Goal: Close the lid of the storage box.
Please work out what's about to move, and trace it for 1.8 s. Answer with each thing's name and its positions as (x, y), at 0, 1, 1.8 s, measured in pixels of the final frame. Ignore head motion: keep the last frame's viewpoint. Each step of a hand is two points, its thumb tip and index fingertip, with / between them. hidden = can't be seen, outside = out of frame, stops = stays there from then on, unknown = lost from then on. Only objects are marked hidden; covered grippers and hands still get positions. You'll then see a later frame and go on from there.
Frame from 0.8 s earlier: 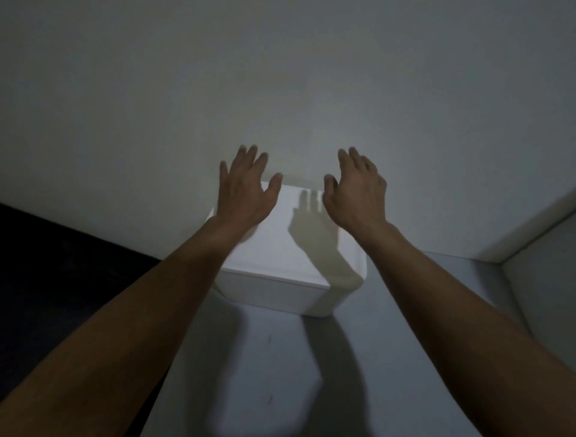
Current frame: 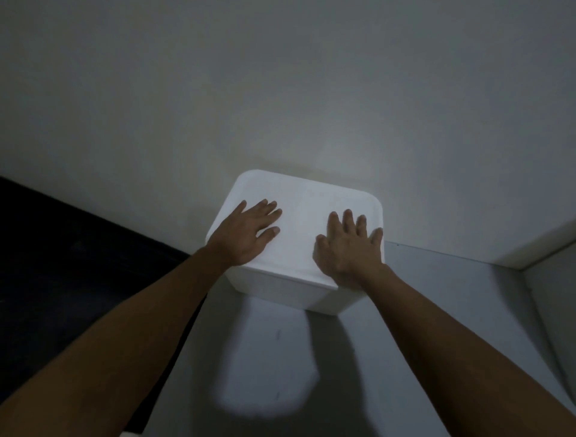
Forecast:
left hand: (275, 229)/(278, 209) (278, 190)/(269, 177) (283, 281)/(291, 213)
right hand: (319, 234)/(335, 212) (336, 202)/(353, 190) (302, 272)/(322, 216)

